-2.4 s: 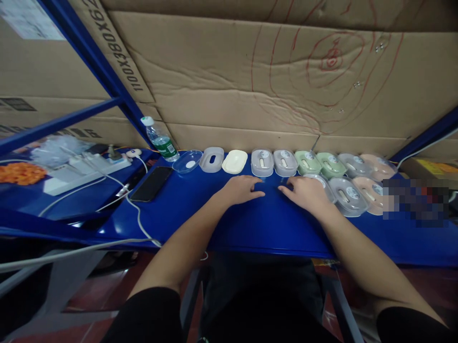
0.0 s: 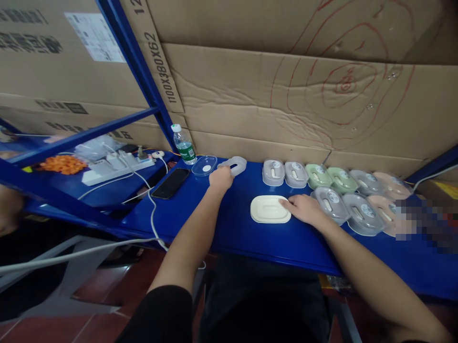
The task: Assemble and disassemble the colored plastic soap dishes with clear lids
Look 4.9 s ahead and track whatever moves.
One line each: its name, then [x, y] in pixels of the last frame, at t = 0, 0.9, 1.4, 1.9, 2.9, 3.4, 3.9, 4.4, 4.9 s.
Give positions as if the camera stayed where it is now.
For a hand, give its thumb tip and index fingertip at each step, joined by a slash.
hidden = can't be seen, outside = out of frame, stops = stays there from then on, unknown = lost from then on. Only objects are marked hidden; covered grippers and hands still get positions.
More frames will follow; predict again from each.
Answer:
cream soap dish base: [270, 210] [270, 213] [270, 215] [269, 207] [269, 204] [269, 205] [272, 203] [276, 208] [295, 206]
gray slotted soap dish insert: [233, 167] [276, 190] [272, 204] [269, 204] [269, 204] [270, 203] [272, 201] [276, 206] [295, 204]
clear soap dish lid: [205, 166] [205, 166] [205, 166] [205, 166] [259, 164] [271, 197] [272, 197] [277, 203] [295, 201]
left hand: [233, 176]/[230, 173] [267, 177]/[263, 182] [268, 191]/[255, 199] [264, 187]/[254, 192] [255, 167]/[249, 164] [266, 184]/[262, 190] [268, 189]/[262, 195] [275, 193]/[256, 204] [286, 223]/[276, 216]
right hand: [281, 200]/[291, 212] [282, 200]/[294, 167] [280, 226]/[277, 186] [277, 223]/[274, 187] [282, 197]/[296, 166] [277, 213]/[281, 187] [286, 207]/[283, 185] [280, 206]/[280, 188] [301, 195]/[291, 190]

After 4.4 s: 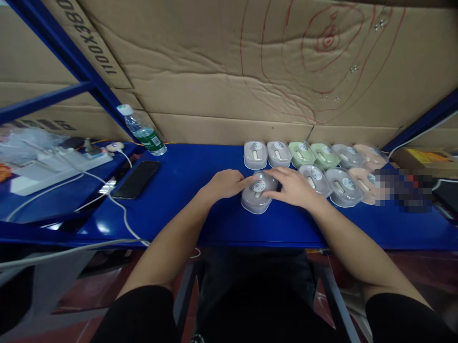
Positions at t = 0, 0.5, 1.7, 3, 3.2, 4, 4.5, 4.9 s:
cream soap dish base: [258, 194] [278, 189] [291, 180] stops
gray slotted soap dish insert: [258, 192] [278, 187] [291, 178] stops
clear soap dish lid: [259, 189] [278, 185] [292, 176] stops
left hand: [257, 177]/[238, 192] [270, 208]/[261, 201] [257, 178]/[257, 166] [251, 167]/[244, 153] [249, 166]/[242, 153] [242, 160]/[238, 152] [252, 169]/[246, 154] [249, 165]/[242, 148]
right hand: [263, 191]/[262, 171] [285, 177]/[275, 172] [258, 200]/[252, 189] stops

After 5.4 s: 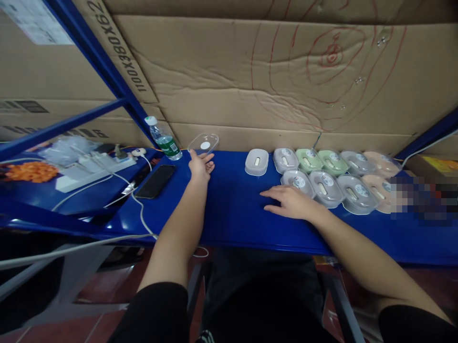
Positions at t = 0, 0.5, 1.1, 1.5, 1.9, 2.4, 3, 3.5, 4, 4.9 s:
clear soap dish lid: [204, 144] [197, 150] [188, 157] stops
gray slotted soap dish insert: [257, 162] [257, 162] [257, 162] [257, 162] [257, 160] [256, 164] [249, 159] [248, 158] [213, 151] [214, 155]
cream soap dish base: [257, 163] [257, 163] [257, 163] [257, 163] [257, 162] [256, 166] [249, 161] [252, 164] [249, 170] [249, 170]

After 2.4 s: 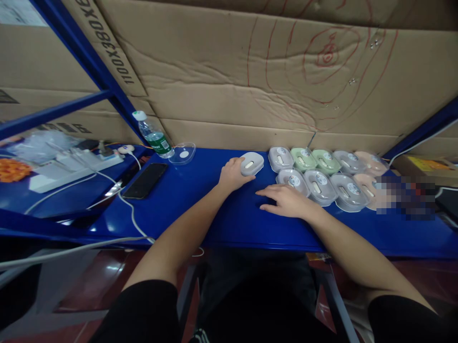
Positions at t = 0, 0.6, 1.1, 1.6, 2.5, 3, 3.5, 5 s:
gray slotted soap dish insert: [251, 163] [245, 157] [244, 156] [207, 149] [209, 153] [204, 155] stops
left hand: [253, 178]/[245, 159] [247, 168]/[239, 156] [245, 164]/[237, 159] [189, 145]/[200, 152] [223, 149]/[222, 146] [232, 163]/[227, 159] [252, 184]/[251, 170] unknown

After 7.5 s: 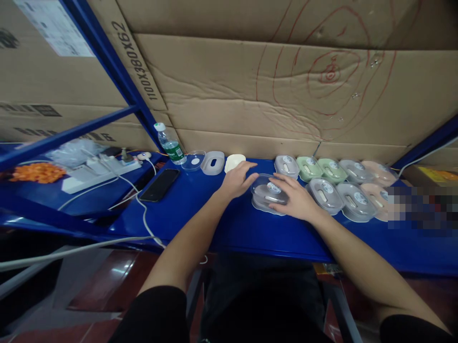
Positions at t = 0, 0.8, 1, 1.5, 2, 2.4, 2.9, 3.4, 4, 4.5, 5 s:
cream soap dish base: [270, 198] [271, 202] [270, 201] [272, 201] [270, 201] [270, 200] [267, 200] [267, 201] [268, 195] [266, 189] [265, 187]
gray slotted soap dish insert: [270, 196] [271, 200] [270, 199] [272, 200] [270, 199] [270, 198] [267, 198] [267, 199] [268, 193] [266, 187] [265, 181]
clear soap dish lid: [269, 189] [187, 138] [187, 152] [194, 158] stops
left hand: [256, 173]/[257, 165] [192, 154]/[182, 148] [185, 159]/[185, 156] [186, 160]/[185, 160] [189, 163]/[190, 161] [190, 161]/[190, 162] [198, 164]/[196, 165] [199, 164]/[194, 164] [265, 200]/[266, 175] [263, 199]/[262, 173] [261, 179]/[258, 186]
right hand: [270, 205]/[268, 180] [278, 190]/[278, 174] [277, 191]/[276, 177] [271, 198]/[269, 184] [269, 216]/[262, 193] [269, 215]/[262, 193] [268, 215]/[261, 192] [268, 218]/[260, 194] [270, 211]/[264, 181] [269, 204]/[277, 166] [282, 182]/[286, 183]

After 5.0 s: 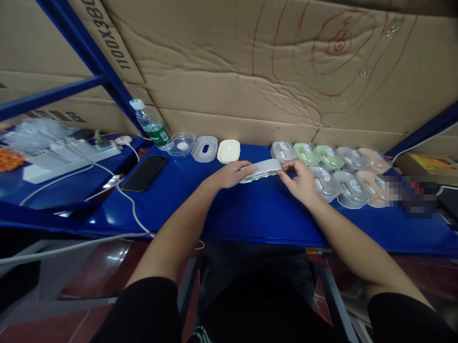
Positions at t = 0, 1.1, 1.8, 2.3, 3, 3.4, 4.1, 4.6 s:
cream soap dish base: [261, 175] [264, 174] [265, 173] [261, 180] [261, 183] [257, 186] [253, 187] [252, 184]
gray slotted soap dish insert: [261, 169] [264, 166] [251, 146] [202, 140] [205, 148] stops
left hand: [256, 167]/[253, 174] [258, 169]/[245, 175] [238, 144]/[232, 152] [188, 136]/[188, 136] [193, 144]/[190, 150] [214, 159]/[200, 149] [211, 154]/[201, 158] [210, 158]/[201, 159]
right hand: [279, 170]/[283, 171] [286, 172]/[286, 174] [288, 173]/[290, 173] [282, 177]/[276, 170] [281, 179]/[274, 170] [278, 182]/[270, 178] [276, 185]/[268, 184] [275, 188]/[268, 184]

